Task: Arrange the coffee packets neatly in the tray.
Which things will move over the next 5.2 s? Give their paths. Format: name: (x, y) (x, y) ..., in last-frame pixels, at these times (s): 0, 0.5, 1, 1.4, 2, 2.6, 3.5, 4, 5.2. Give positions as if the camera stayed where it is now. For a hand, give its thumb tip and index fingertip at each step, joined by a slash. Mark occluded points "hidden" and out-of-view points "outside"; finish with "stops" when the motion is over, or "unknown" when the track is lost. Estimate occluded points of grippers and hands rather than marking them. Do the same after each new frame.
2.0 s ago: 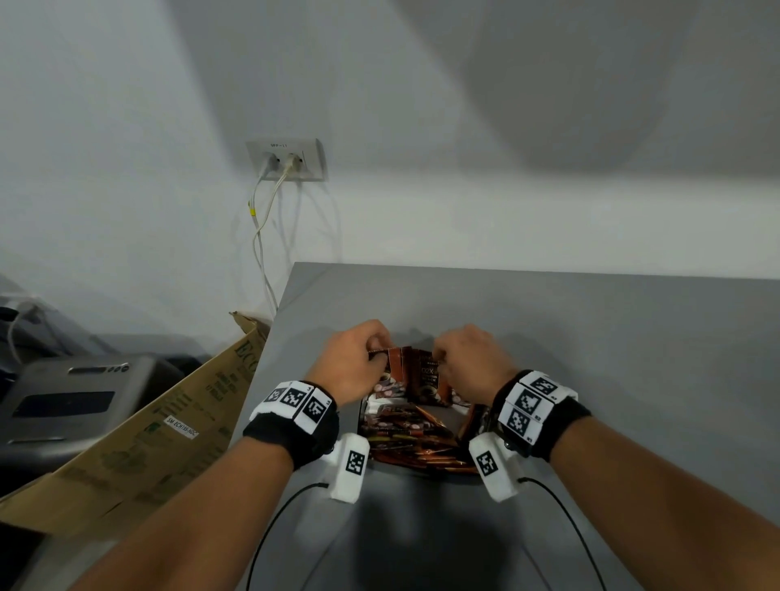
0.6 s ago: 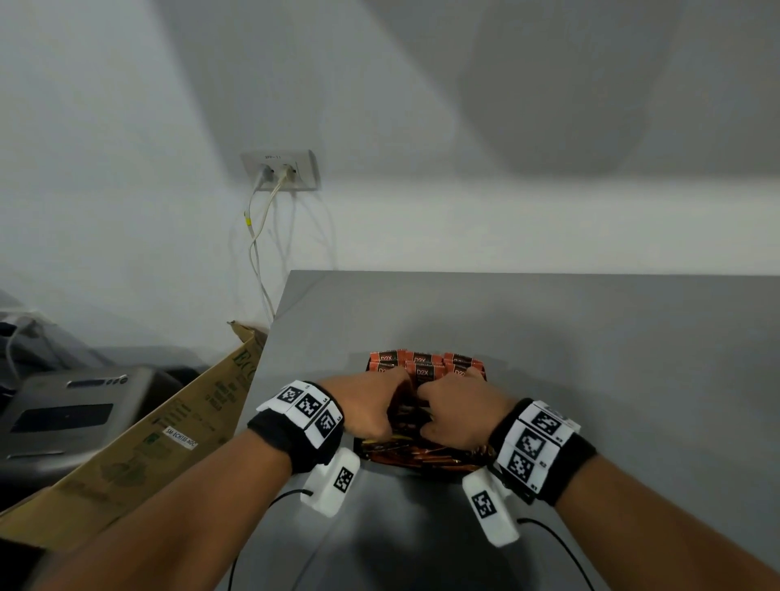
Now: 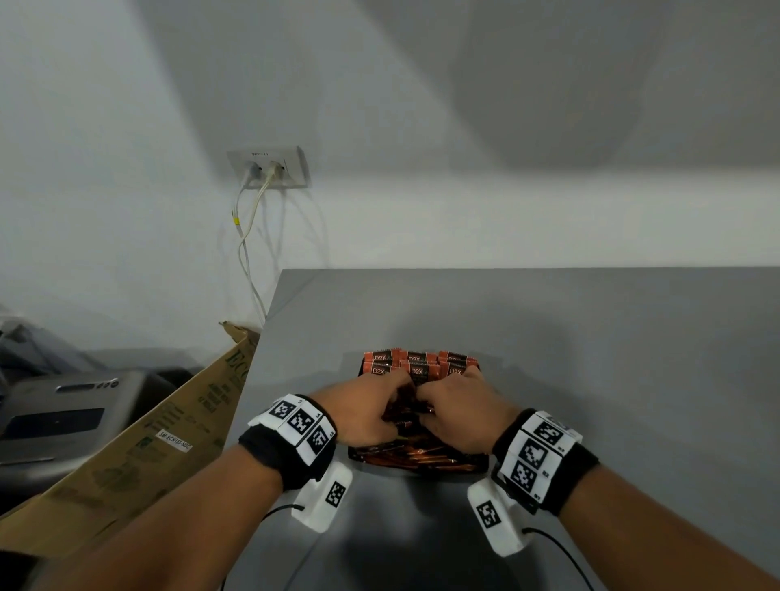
bunch of orange-brown coffee packets: (408, 411) (413, 402) (413, 383) (419, 370) (436, 355) (434, 361) (436, 328) (432, 345) (431, 335)
left hand: (398, 428)/(414, 395) (401, 412)/(412, 391) (396, 391)/(408, 366) (416, 347)/(411, 330) (434, 340)/(457, 335) (448, 348)/(467, 343) (433, 340)/(430, 309) (418, 326)/(435, 312) (427, 338)/(423, 303)
right hand: (419, 410)/(417, 412) (419, 407)/(422, 397) (421, 396)/(413, 368) (420, 363)/(417, 320) (411, 401)/(429, 294) (424, 412)/(418, 303) (471, 327)/(462, 308) (461, 338)/(442, 326) (459, 332)/(441, 324)

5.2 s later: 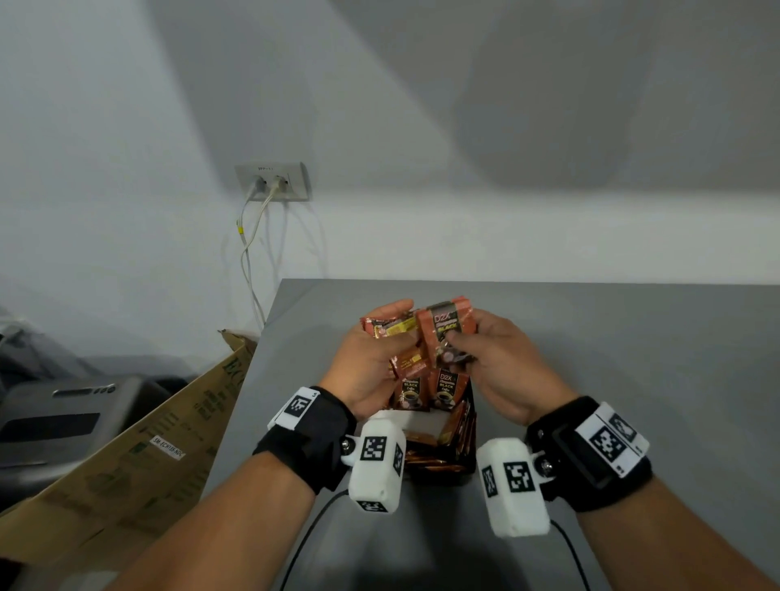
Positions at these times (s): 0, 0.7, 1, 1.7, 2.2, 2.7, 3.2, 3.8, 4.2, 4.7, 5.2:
bunch of orange-brown coffee packets: (422, 338) (400, 334) (423, 335) (424, 338) (414, 331) (448, 333) (440, 335) (431, 333) (425, 337) (443, 333) (459, 332)
left hand: (418, 341)/(414, 309) (403, 334)/(396, 304) (421, 338)/(418, 306) (423, 340)/(424, 321) (398, 337)/(388, 304) (405, 342)/(411, 316) (405, 313)/(419, 325) (422, 340)/(411, 304) (408, 328)/(393, 301) (396, 327)/(401, 317) (399, 331)/(395, 328)
right hand: (447, 334)/(430, 327) (457, 347)/(439, 335) (447, 338)/(431, 329) (445, 343)/(432, 330) (460, 354)/(445, 329) (470, 336)/(458, 316) (463, 336)/(450, 322) (458, 340)/(442, 323) (447, 352)/(431, 338) (461, 341)/(450, 312) (477, 344)/(467, 319)

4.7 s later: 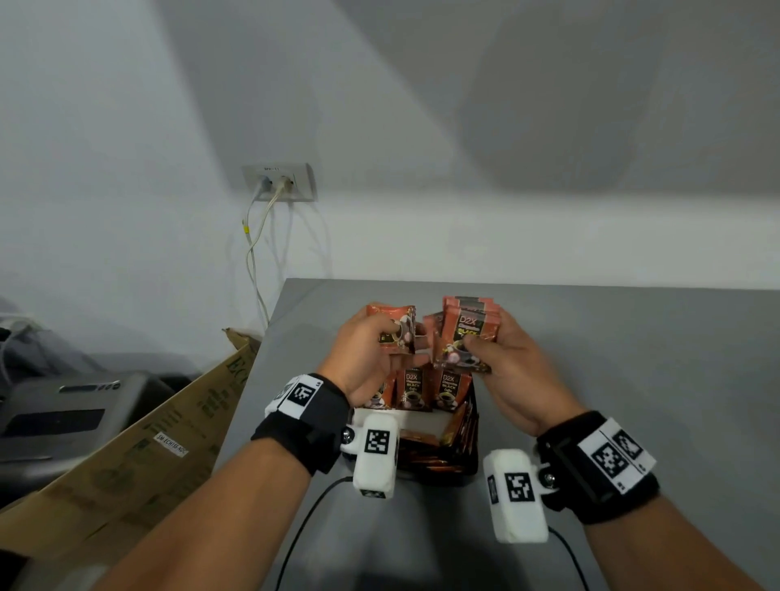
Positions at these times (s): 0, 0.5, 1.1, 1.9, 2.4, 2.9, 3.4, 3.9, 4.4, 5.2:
bunch of orange-brown coffee packets: (446, 334) (462, 333) (419, 331) (409, 330) (364, 344) (373, 355) (374, 359) (387, 353) (343, 353) (374, 351)
left hand: (400, 327)/(404, 317) (402, 331)/(398, 328) (430, 331)/(447, 325) (429, 345)/(421, 294) (379, 353)/(374, 319) (387, 363)/(387, 332) (384, 374)/(386, 342) (411, 367)/(394, 334) (363, 359)/(356, 339) (398, 371)/(385, 341)
right hand: (463, 342)/(453, 313) (480, 345)/(470, 320) (417, 357)/(442, 294) (434, 314)/(423, 289) (451, 366)/(449, 365) (467, 383)/(450, 385) (461, 372)/(452, 372) (430, 347)/(418, 342) (425, 374)/(412, 378) (407, 346)/(397, 342)

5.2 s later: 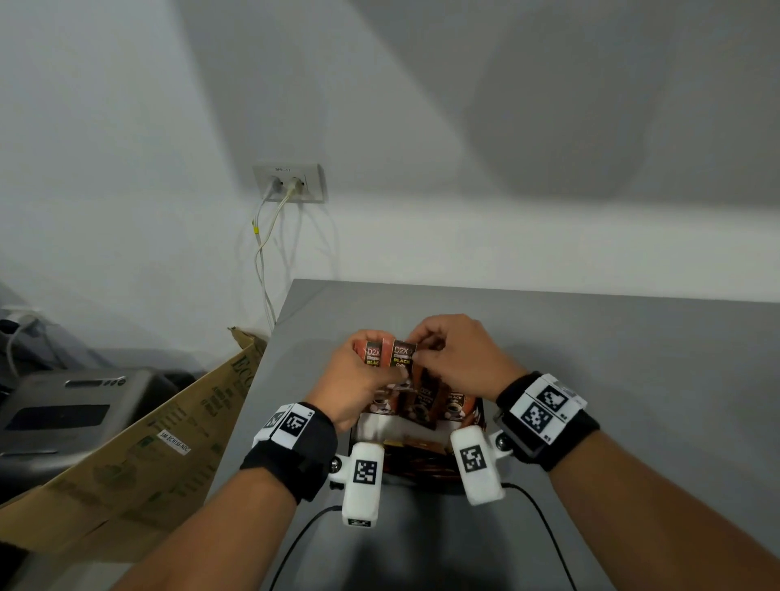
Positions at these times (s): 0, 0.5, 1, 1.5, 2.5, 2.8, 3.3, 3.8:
bunch of orange-brown coffee packets: (383, 356) (325, 353) (331, 360) (364, 350) (373, 369) (372, 370) (384, 374) (356, 364)
left hand: (406, 377)/(394, 346) (346, 359)/(342, 338) (345, 370)/(348, 347) (394, 356)/(386, 335) (387, 374)/(385, 356) (386, 376)/(386, 358) (394, 379)/(393, 359) (360, 361)/(370, 352)
right hand: (417, 352)/(406, 347) (406, 378)/(395, 387) (396, 379)/(391, 379) (433, 339)/(426, 336) (466, 384)/(460, 392) (469, 385)/(461, 393) (469, 379)/(467, 382) (437, 375)/(422, 372)

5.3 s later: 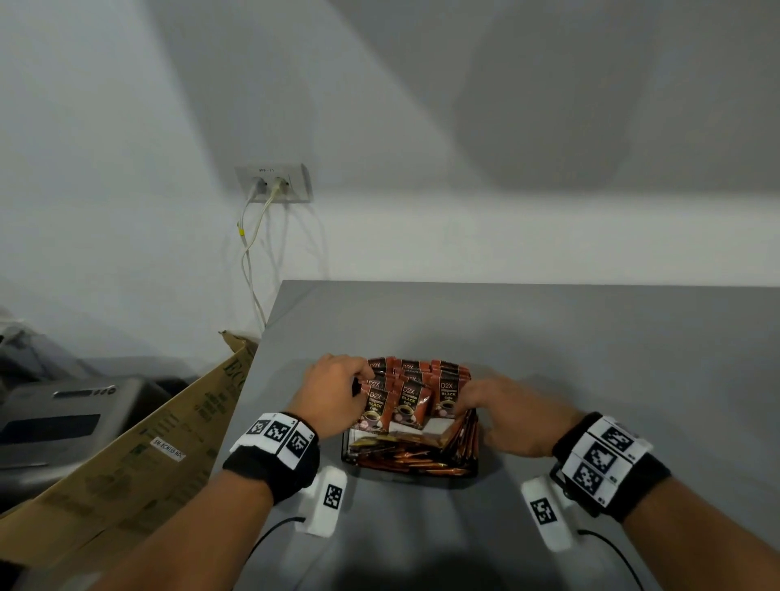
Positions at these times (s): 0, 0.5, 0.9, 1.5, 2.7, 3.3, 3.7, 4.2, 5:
bunch of orange-brown coffee packets: (463, 436) (458, 435) (454, 437) (445, 437) (468, 415) (470, 405) (444, 359) (439, 354) (430, 350)
left hand: (365, 390)/(375, 378) (375, 405)/(383, 385) (372, 403)/(381, 375) (381, 429)/(409, 428) (413, 483)/(419, 434) (425, 469)/(419, 416) (459, 364)/(454, 335) (451, 345)/(458, 306) (438, 308)/(445, 313)
right hand: (486, 434)/(448, 417) (469, 437)/(444, 418) (465, 429)/(443, 426) (460, 427)/(430, 429) (472, 421)/(459, 411) (475, 411)/(465, 397) (448, 364)/(441, 345) (429, 400)/(412, 312) (480, 332)/(477, 329)

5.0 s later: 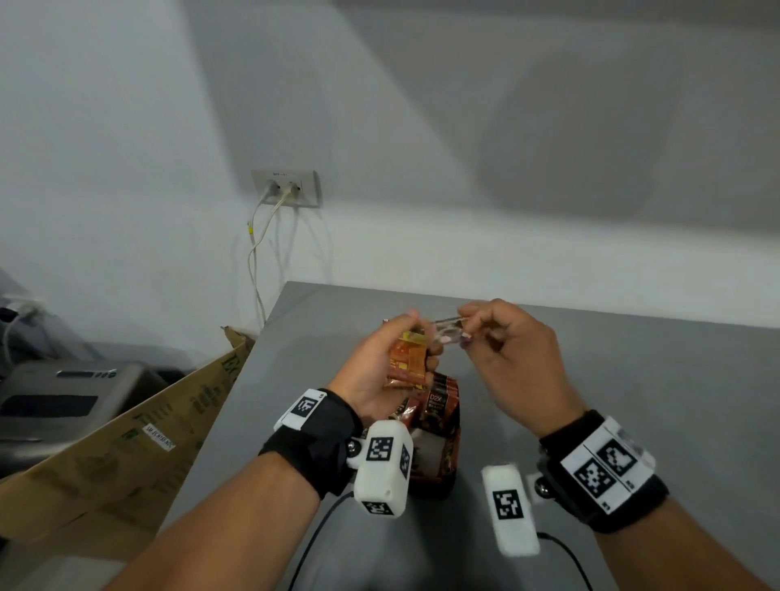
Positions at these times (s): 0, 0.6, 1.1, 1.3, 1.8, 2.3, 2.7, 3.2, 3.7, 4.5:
bunch of orange-brown coffee packets: (416, 355) (405, 340) (411, 344) (413, 339) (419, 349) (408, 341) (410, 341) (422, 344) (423, 336) (438, 338)
left hand: (426, 314)/(434, 321) (399, 337)/(401, 316) (418, 357)/(429, 314) (404, 339)/(402, 307) (394, 352)/(405, 322) (394, 312)/(399, 325) (400, 339)/(393, 313) (381, 342)/(392, 316) (403, 361)/(405, 327) (383, 330)/(380, 328)
right hand: (466, 341)/(461, 338) (459, 357)/(445, 337) (427, 344)/(424, 344) (437, 336)/(446, 312) (453, 344)/(456, 323) (448, 333)/(443, 326) (434, 346)/(427, 335) (458, 339)/(451, 322) (439, 332)/(437, 324) (466, 338)/(456, 323)

